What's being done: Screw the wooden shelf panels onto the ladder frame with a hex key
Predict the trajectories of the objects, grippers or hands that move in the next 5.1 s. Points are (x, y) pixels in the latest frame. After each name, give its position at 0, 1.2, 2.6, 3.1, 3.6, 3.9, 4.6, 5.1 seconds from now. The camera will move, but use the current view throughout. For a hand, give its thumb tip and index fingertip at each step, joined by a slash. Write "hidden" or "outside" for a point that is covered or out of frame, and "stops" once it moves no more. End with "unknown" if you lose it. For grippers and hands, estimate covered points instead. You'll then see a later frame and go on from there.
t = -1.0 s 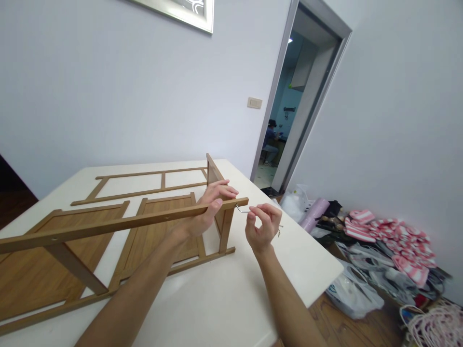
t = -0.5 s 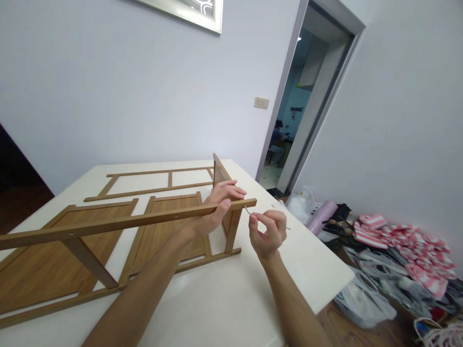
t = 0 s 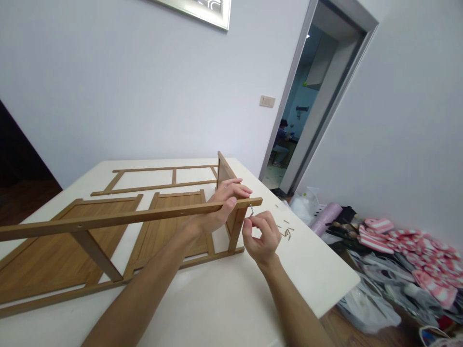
silver L-shaped hex key: (252, 214) (248, 215) (246, 215) (246, 216) (245, 211) (248, 208) (255, 201) (258, 203)
right hand: (250, 217)/(246, 225) (235, 220)/(237, 216) (236, 221)/(239, 216) (236, 220)/(242, 213) (234, 209)/(242, 210) (239, 206)/(239, 203) (253, 192)/(248, 200) (255, 192)/(244, 196)

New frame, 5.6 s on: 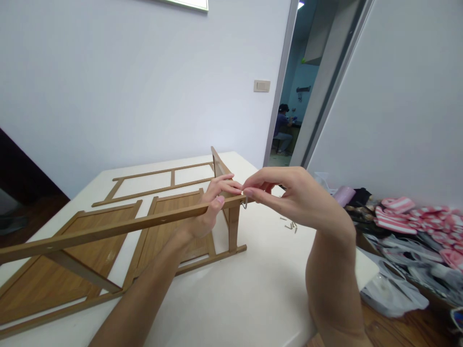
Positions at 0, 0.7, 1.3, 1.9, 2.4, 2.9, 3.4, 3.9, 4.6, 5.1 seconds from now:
silver L-shaped hex key: (245, 201) (250, 202) (248, 205) (250, 205) (253, 205) (248, 209) (245, 207) (245, 208) (244, 212) (242, 211)
right hand: (247, 190)/(244, 195) (258, 193)/(260, 200) (254, 199)/(252, 205) (260, 199)/(254, 205) (266, 202)/(262, 209) (256, 206)/(256, 215) (251, 209)/(256, 213) (245, 225)/(249, 236) (246, 236)/(243, 242) (247, 236)/(241, 243)

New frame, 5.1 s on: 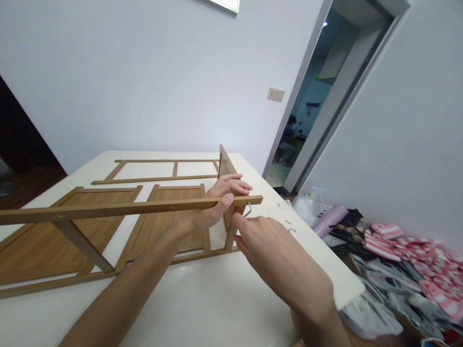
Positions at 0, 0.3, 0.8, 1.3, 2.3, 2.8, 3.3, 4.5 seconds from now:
silver L-shaped hex key: (247, 212) (251, 210) (248, 211) (247, 212) (250, 207) (252, 204) (255, 202) (259, 204)
right hand: (249, 236)/(243, 242) (248, 228)/(247, 236) (253, 232)/(245, 241) (246, 233)/(242, 240) (238, 220)/(228, 208) (245, 201)/(242, 204) (260, 193)/(259, 197) (270, 195)/(270, 199)

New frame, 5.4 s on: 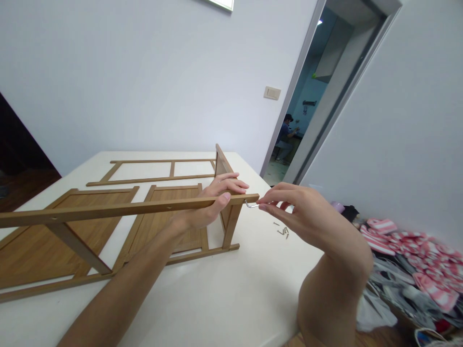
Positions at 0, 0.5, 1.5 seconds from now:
right hand: (261, 204)/(258, 210) (258, 211)/(263, 221) (254, 215)/(261, 227)

